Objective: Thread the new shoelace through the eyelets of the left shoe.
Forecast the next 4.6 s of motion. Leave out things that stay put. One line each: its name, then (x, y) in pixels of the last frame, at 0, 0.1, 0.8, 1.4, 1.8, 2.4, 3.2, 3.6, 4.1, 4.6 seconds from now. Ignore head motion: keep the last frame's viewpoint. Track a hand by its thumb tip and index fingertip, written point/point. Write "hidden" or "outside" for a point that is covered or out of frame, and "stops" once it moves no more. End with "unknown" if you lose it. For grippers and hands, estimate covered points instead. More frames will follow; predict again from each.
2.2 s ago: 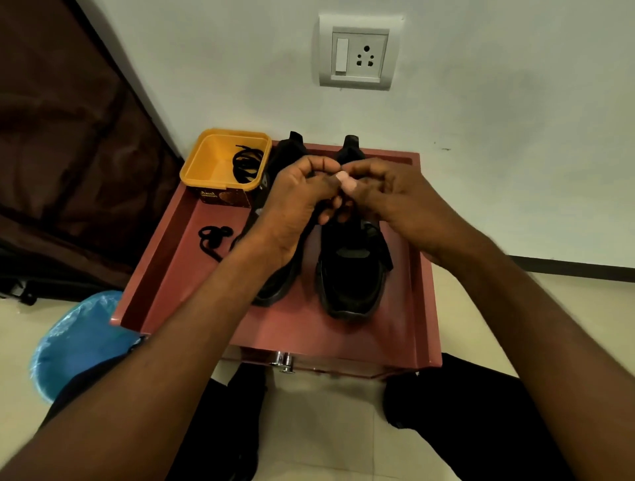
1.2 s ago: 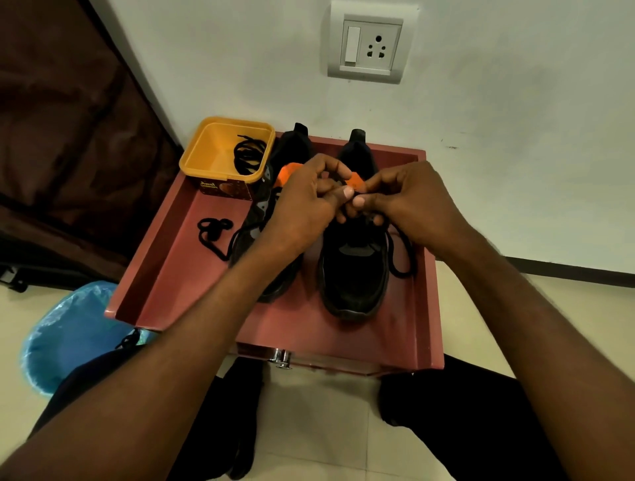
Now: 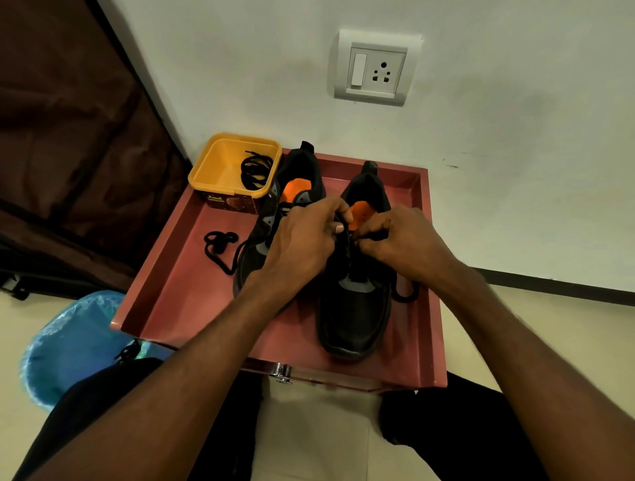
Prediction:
black shoe with orange tongue: (357, 270) (356, 270) (356, 268) (350, 259) (351, 259) (354, 260) (354, 261) (355, 261) (350, 261) (351, 265)
black shoelace: (352, 241) (351, 241) (351, 248) (336, 218) (340, 229) (340, 216) (337, 221) (347, 236) (319, 237) (318, 247)
left hand: (328, 226)/(348, 222) (332, 224)/(350, 220) (340, 242)/(339, 234) (311, 170)/(314, 172) (330, 215)/(331, 221) (332, 173)/(336, 187) (325, 178)/(320, 184) (344, 221)/(336, 232) (310, 221)/(309, 211) (301, 218)/(298, 211)
right hand: (359, 241)/(348, 235) (357, 239)/(347, 235) (354, 239)/(351, 235) (358, 261)/(354, 227) (340, 275)/(354, 230) (350, 279)/(352, 223) (347, 279)/(350, 223) (351, 279)/(356, 235) (324, 265)/(320, 234) (321, 250)/(346, 261)

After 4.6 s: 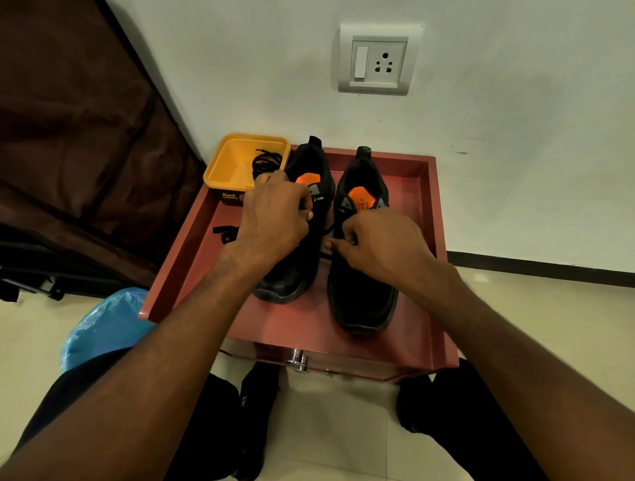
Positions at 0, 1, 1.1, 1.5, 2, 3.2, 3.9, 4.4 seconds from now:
black shoelace: (327, 236) (404, 185) (401, 203) (380, 196) (379, 195) (364, 217) (369, 222) (368, 227)
left hand: (310, 209)/(307, 203) (301, 228)/(301, 208) (316, 216)/(324, 190) (326, 204)/(326, 215) (327, 211)/(326, 218) (360, 206)/(362, 208) (359, 219)/(366, 216) (362, 220)/(367, 221)
right hand: (330, 238)/(354, 248) (439, 176)/(437, 172) (417, 189)/(415, 187) (408, 183)/(409, 188) (411, 173)/(406, 175) (388, 219)/(363, 198) (381, 221)/(372, 207) (382, 222)/(373, 208)

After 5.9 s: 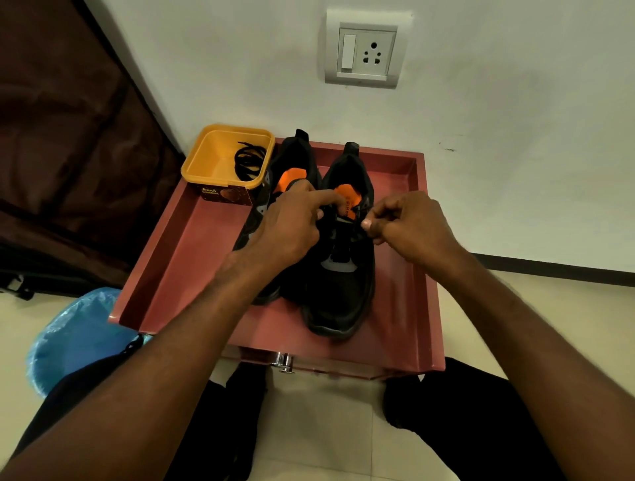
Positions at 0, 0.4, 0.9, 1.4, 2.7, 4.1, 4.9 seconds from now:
black shoelace: (359, 227) (371, 216) (403, 215) (408, 197) (361, 228) (357, 230) (378, 191)
left hand: (310, 214)/(342, 208) (322, 211)/(342, 207) (315, 227)/(342, 219) (310, 229)/(342, 217) (319, 227)/(341, 220) (338, 220)/(334, 221) (334, 156)/(351, 174)
right hand: (363, 221)/(364, 226) (383, 196)/(391, 183) (446, 168)/(447, 162) (451, 165)/(455, 164) (364, 225)/(370, 219) (379, 223)/(370, 219) (417, 178)/(409, 178)

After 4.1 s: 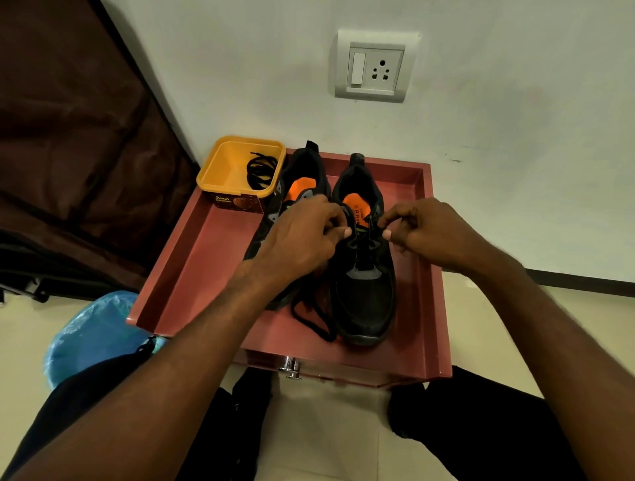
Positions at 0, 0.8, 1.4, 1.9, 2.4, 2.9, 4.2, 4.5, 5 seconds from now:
black shoelace: (365, 238) (386, 200) (387, 204) (363, 202) (358, 204) (358, 226) (348, 216) (326, 244) (325, 246)
left hand: (347, 228)/(343, 229) (345, 168)/(361, 184) (339, 186)/(342, 186) (341, 188)/(345, 192) (346, 193)/(352, 192) (337, 217)/(349, 211) (347, 204)/(347, 207) (329, 164)/(330, 173) (315, 153)/(311, 172)
right hand: (387, 232)/(378, 228) (424, 188)/(416, 188) (412, 199)/(408, 204) (379, 204)/(375, 199) (368, 202)/(365, 202) (363, 214)/(358, 209) (351, 229)/(355, 214) (345, 236)/(353, 219) (344, 234)/(354, 221)

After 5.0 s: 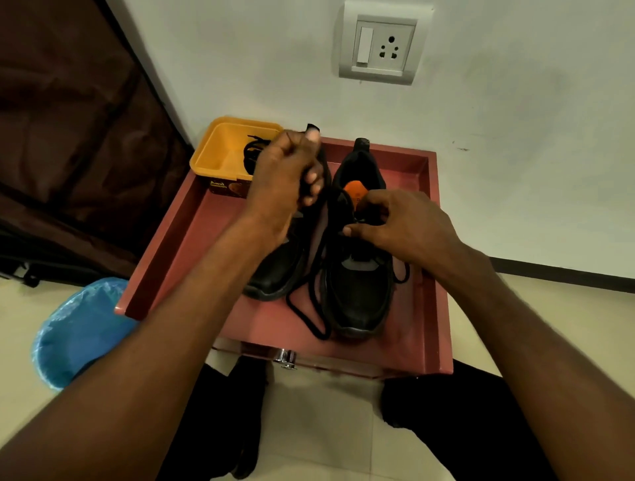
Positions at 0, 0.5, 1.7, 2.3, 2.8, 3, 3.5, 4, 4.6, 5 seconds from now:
black shoelace: (324, 236) (329, 234) (332, 225) (335, 229) (327, 232) (330, 227) (399, 193) (377, 179) (370, 195) (370, 190)
left hand: (317, 135)/(311, 156) (296, 135)/(304, 142) (334, 171)/(341, 182) (336, 208)/(333, 203) (320, 197)/(320, 190) (323, 188)/(322, 179) (391, 173)/(398, 195) (366, 164)/(374, 153) (374, 182)/(366, 166) (366, 184)/(363, 194)
right hand: (345, 224)/(356, 210) (347, 226)/(359, 211) (346, 225)/(358, 210) (344, 226)/(357, 201) (331, 220)/(353, 236) (350, 233)/(356, 216) (413, 164)/(403, 157) (382, 177)/(381, 205) (378, 182)/(368, 178) (380, 181)/(374, 168)

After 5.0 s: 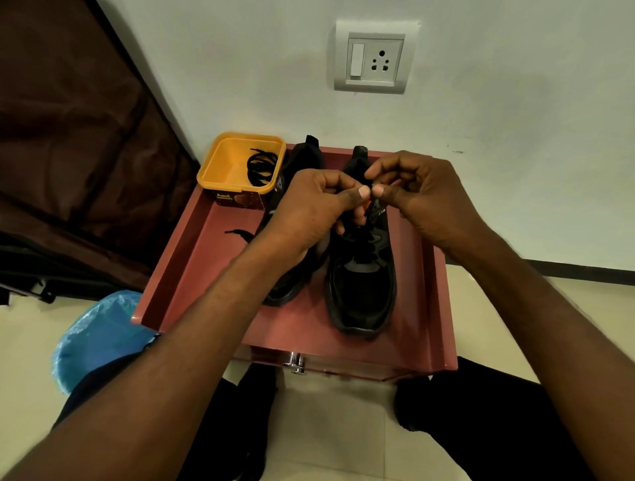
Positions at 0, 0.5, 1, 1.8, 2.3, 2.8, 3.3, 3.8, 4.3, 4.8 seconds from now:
black shoelace: (368, 195) (370, 214) (375, 216) (372, 222) (372, 217) (376, 228) (383, 226) (418, 196) stops
left hand: (363, 190)/(361, 200) (363, 206)/(368, 202) (367, 210)/(368, 212) (358, 216)/(363, 220) (361, 214)/(368, 218) (368, 218)/(366, 208) (346, 212)/(361, 209) (331, 214)/(359, 210) (339, 210)/(368, 208) (351, 211)/(364, 210)
right hand: (377, 186)/(371, 175) (382, 218)/(367, 200) (387, 212)/(380, 204) (381, 220)/(368, 215) (381, 217)/(369, 211) (380, 227)/(380, 225) (449, 177)/(446, 178) (463, 180)/(449, 175) (453, 176)/(451, 172) (453, 171)/(451, 173)

